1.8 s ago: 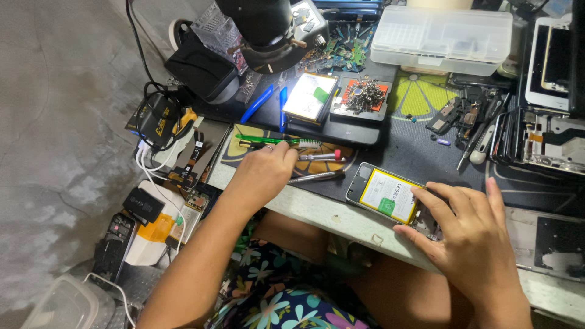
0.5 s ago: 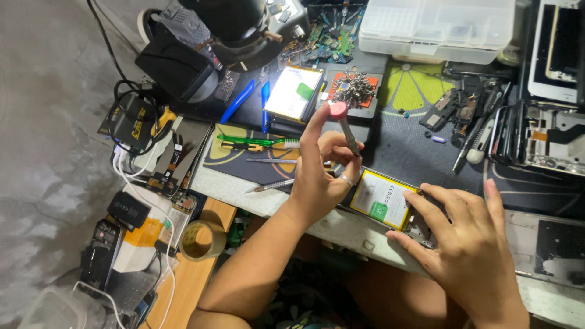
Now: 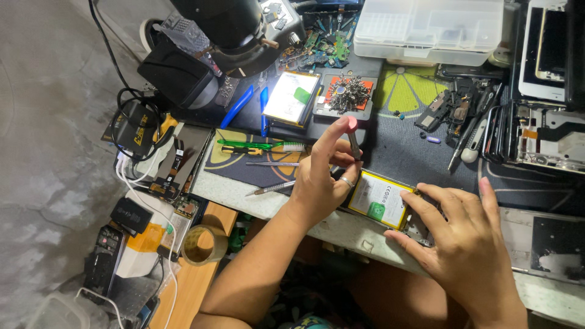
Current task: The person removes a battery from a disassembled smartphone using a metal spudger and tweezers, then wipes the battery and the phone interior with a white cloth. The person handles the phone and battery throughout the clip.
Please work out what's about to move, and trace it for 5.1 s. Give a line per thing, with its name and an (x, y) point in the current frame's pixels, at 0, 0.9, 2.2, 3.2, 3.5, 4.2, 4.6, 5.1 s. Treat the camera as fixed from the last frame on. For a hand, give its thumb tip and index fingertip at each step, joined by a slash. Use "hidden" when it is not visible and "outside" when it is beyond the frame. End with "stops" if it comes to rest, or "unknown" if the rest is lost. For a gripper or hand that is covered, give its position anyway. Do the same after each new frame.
red-capped precision screwdriver: (354, 142) (364, 137) (357, 141) (353, 140) (354, 149) (358, 146) (354, 150) (356, 154)
gray and black phone screen panel: (547, 245) (547, 245) (547, 245) (547, 245) (547, 245) (518, 231) (528, 236) (495, 33)
left hand: (360, 164)/(343, 118) (368, 141)/(365, 116) (358, 144)/(364, 116) (353, 142)/(355, 117) (353, 152)/(356, 129) (362, 149)/(366, 123) (365, 152)/(362, 123) (365, 157)/(368, 127)
right hand: (391, 235)/(411, 195) (396, 236)/(409, 197) (392, 237)/(411, 196) (390, 241)/(412, 198) (447, 200)/(469, 161) (482, 258)/(496, 197) (485, 260)/(490, 196) (455, 81)/(481, 16)

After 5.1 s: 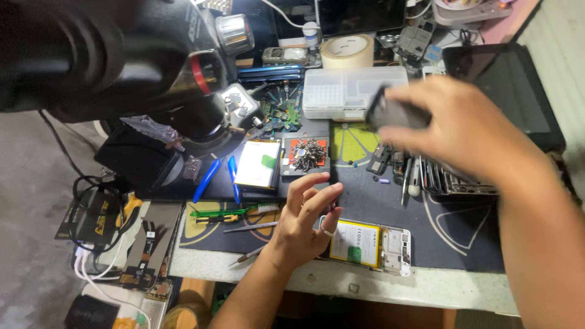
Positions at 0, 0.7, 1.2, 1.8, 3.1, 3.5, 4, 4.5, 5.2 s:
red-capped precision screwdriver: (330, 206) (329, 204) (327, 202) (313, 210) hidden hidden (328, 214) (324, 209) hidden
gray and black phone screen panel: (409, 111) (355, 83) (366, 95) (366, 95) (366, 95) (366, 95) (366, 95) (366, 95) hidden
left hand: (338, 208)/(338, 187) (325, 213)/(327, 189) (329, 208)/(328, 184) (330, 208)/(313, 189) (326, 213)/(330, 201) (321, 215)/(323, 198) (318, 221)/(324, 207) (320, 215)/(319, 200) (319, 215)/(318, 209)
right hand: (391, 143)/(397, 98) (342, 118)/(342, 95) (351, 204)/(342, 195) (336, 221)/(333, 212) (337, 230)/(328, 213) (337, 231)/(326, 211) (336, 232)/(325, 215) stops

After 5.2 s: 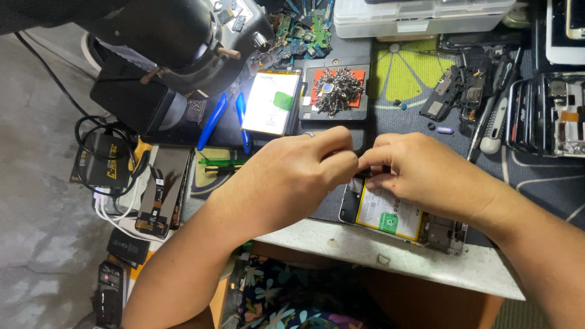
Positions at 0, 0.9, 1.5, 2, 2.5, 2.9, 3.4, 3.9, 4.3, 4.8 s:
left hand: (342, 178)/(340, 170) (359, 175)/(349, 155) (347, 168)/(345, 157) (349, 164)/(346, 158) (347, 171)/(344, 163) (349, 181)/(358, 170) (360, 199)/(367, 194) (363, 199)/(377, 187) (362, 208)/(372, 198) (381, 207)/(373, 181)

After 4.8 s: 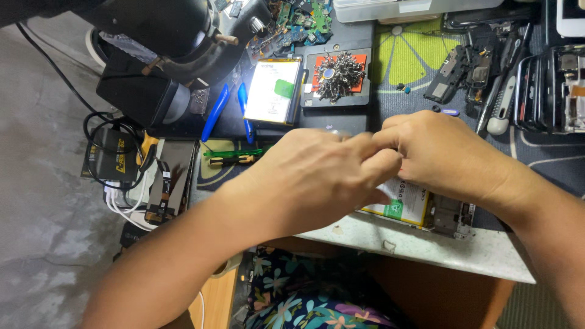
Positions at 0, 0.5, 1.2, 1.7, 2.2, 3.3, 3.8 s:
left hand: (384, 197)/(375, 170) (376, 196)/(364, 182) (368, 186)/(377, 161) (345, 195)/(377, 178) (358, 184)/(361, 176) (339, 182)/(351, 171) (327, 187)/(341, 173)
right hand: (373, 167)/(363, 152) (375, 177)/(368, 156) (385, 165)/(373, 155) (379, 170)/(369, 152) (378, 166)/(368, 150) (372, 175)/(368, 160) (368, 171)/(369, 155)

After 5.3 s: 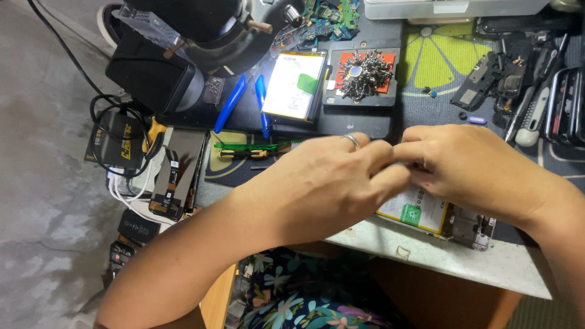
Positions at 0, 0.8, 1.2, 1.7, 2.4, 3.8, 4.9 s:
left hand: (374, 190)/(382, 181) (376, 172)/(390, 152) (394, 203)/(393, 157) (399, 200)/(407, 159) (386, 207)/(372, 165) (361, 188)/(366, 180) (388, 201)/(386, 160)
right hand: (399, 181)/(387, 161) (392, 184)/(405, 163) (398, 181)/(400, 165) (396, 181)/(389, 166) (395, 183)/(394, 166) (391, 185)/(389, 171) (389, 187)/(386, 171)

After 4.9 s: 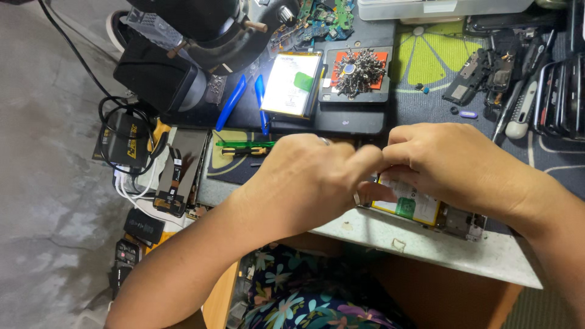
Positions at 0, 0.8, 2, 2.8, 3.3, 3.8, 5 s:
left hand: (381, 194)/(379, 155) (381, 201)/(361, 170) (374, 206)/(361, 173) (372, 178)/(357, 177) (373, 180)/(356, 176) (359, 203)/(341, 200) (374, 233)/(357, 196)
right hand: (383, 182)/(381, 167) (383, 182)/(382, 168) (383, 182)/(388, 169) (378, 188)/(384, 176) (379, 194)/(383, 180) (380, 190)/(381, 177) (387, 189)/(387, 180)

